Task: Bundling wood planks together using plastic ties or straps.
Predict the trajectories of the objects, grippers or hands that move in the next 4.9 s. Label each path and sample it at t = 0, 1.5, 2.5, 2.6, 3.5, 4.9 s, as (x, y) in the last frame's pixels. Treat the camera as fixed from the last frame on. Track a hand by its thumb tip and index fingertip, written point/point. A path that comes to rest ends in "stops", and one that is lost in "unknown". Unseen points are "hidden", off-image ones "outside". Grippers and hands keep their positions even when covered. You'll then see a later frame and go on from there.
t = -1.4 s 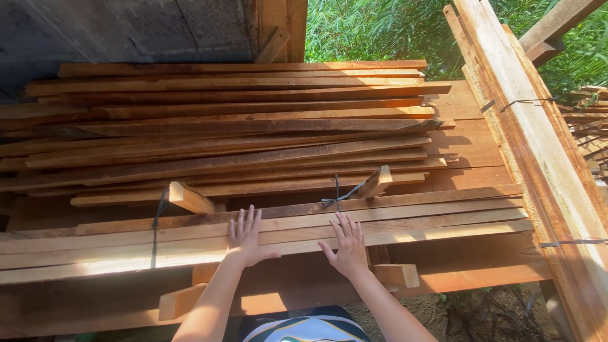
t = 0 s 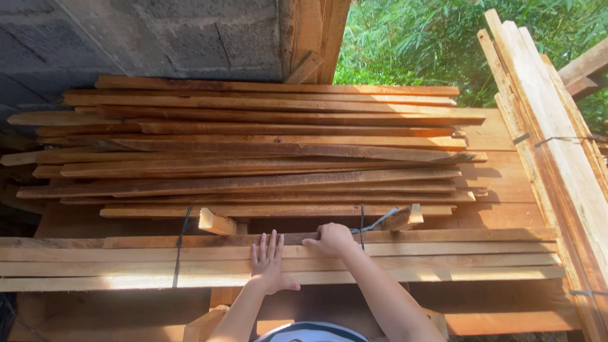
bundle of wood planks tied with black straps: (275, 259) (273, 278) (284, 285) (288, 283) (291, 283) (282, 290)
left hand: (297, 288)/(279, 236) (261, 312)/(268, 307) (283, 301)/(290, 303) (288, 312)/(291, 316) (293, 295)/(285, 266) (275, 330)/(284, 315)
right hand: (305, 242)/(324, 240) (310, 291)/(317, 255) (329, 300)/(334, 266) (329, 303)/(337, 266) (322, 302)/(328, 266) (288, 268)/(294, 260)

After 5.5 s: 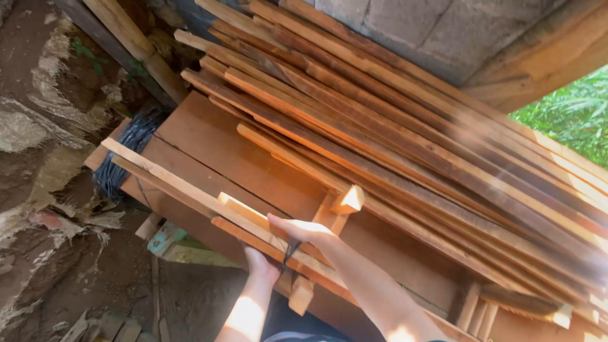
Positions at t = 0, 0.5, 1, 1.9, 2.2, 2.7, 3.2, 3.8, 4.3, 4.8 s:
bundle of wood planks tied with black straps: (351, 290) (341, 281) (349, 287) (388, 301) (385, 305) (376, 301) (358, 293) (379, 278) (390, 280) (383, 277)
left hand: (248, 206)/(275, 203) (263, 187)/(279, 186) (241, 233)/(252, 228) (436, 319)/(432, 315) (434, 322)/(427, 318) (386, 306)/(380, 308) (368, 296)/(364, 302) (358, 272)/(358, 273) (374, 274)/(373, 306) (473, 288)/(454, 272)
right hand: (275, 218)/(276, 224) (266, 214)/(259, 210) (281, 228)/(269, 223) (476, 339)/(456, 333) (473, 338)/(452, 334) (422, 299)/(421, 307) (400, 290)/(400, 307) (414, 273)/(425, 280) (457, 276)/(453, 275) outside/(452, 333)

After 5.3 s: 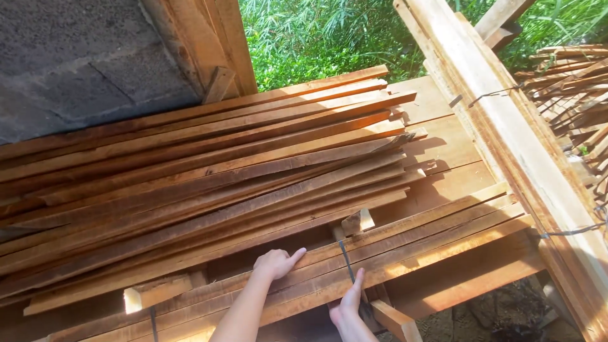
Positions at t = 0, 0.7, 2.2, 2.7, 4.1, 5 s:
bundle of wood planks tied with black straps: (255, 294) (254, 296) (232, 327) (236, 314) (250, 302) (240, 306)
left hand: (304, 250)/(288, 271) (303, 251)/(288, 268) outside outside outside (282, 317)/(252, 290)
right hand: (365, 271)/(344, 269) (367, 270)/(347, 270) outside/(185, 333) outside/(110, 330) (194, 341)/(168, 326) (274, 308)/(284, 267)

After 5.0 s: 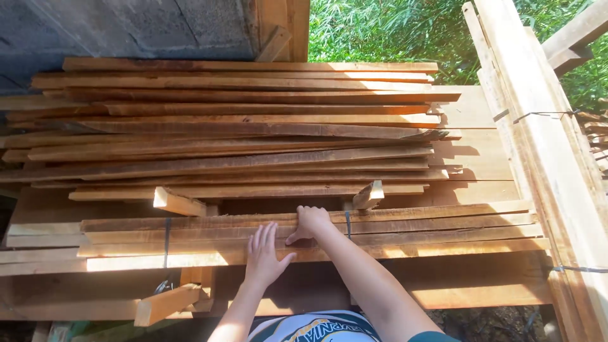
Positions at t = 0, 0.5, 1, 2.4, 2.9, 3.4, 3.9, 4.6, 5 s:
bundle of wood planks tied with black straps: (258, 238) (257, 244) (260, 242) (257, 250) (256, 250) (253, 248) (253, 250) (242, 257) (254, 250)
left hand: (294, 255)/(274, 224) (275, 243)/(264, 224) (277, 245)/(261, 221) (261, 268)/(255, 241) (267, 265)/(259, 236) (317, 265)/(324, 229) (352, 232)/(332, 239) (338, 232)/(317, 241) (343, 226)/(323, 237)
right hand: (289, 247)/(305, 218) (289, 243)/(303, 228) (286, 247)/(303, 218) (300, 269)/(304, 240) (298, 264)/(301, 259) (349, 264)/(327, 252) (353, 259)/(343, 245) (357, 248)/(348, 240) (357, 255)/(349, 250)

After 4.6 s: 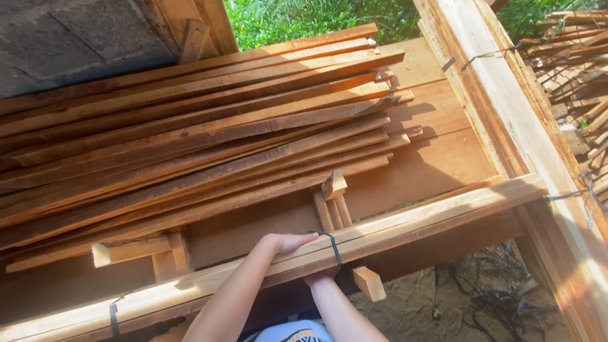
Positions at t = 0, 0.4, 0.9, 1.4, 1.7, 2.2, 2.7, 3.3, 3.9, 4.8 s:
bundle of wood planks tied with black straps: (233, 281) (242, 272) (232, 288) (243, 291) (242, 288) (228, 295) (205, 300) (260, 271) (252, 281) (244, 265)
left hand: (322, 234)/(305, 245) (323, 231)/(308, 243) (201, 318)/(226, 315) (160, 311)/(185, 292) (175, 307)/(195, 290) outside outside/(96, 327) (230, 333)/(242, 329) (221, 281)/(240, 279) (209, 288)/(231, 278)
right hand: (348, 239)/(337, 232) (349, 246)/(340, 243) (232, 283)/(230, 282) (181, 311)/(205, 280) (187, 304)/(199, 282) (112, 321)/(132, 293) (63, 341)/(87, 325) (273, 250)/(294, 243) (257, 253)/(284, 255) (233, 242)/(273, 236)

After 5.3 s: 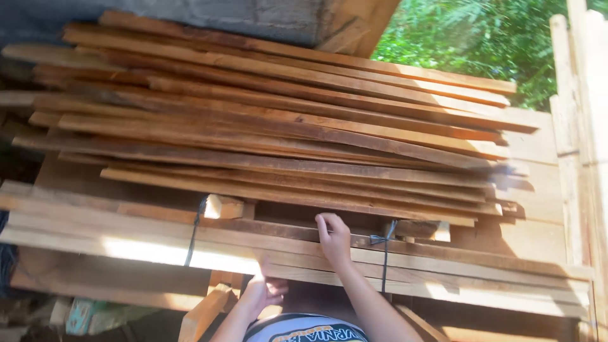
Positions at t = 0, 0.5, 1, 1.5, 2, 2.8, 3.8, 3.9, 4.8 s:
bundle of wood planks tied with black straps: (288, 254) (292, 253) (296, 253) (293, 253) (289, 252) (278, 270) (279, 256) (289, 254) (292, 250)
left hand: (262, 258)/(275, 270) (371, 237)/(354, 236) (370, 240)/(348, 242) (365, 239)/(341, 236) (338, 281)/(354, 246) (136, 274)/(139, 265) (194, 261)/(184, 263) (205, 254)/(184, 255) (322, 265)/(319, 248)
right hand: (319, 220)/(318, 219) (375, 271)/(356, 293) (420, 275)/(392, 264) (417, 272)/(383, 262) (411, 269)/(378, 259) (191, 262)/(194, 249) (163, 236)/(165, 219) (196, 249)/(192, 236) (354, 282)/(382, 258)

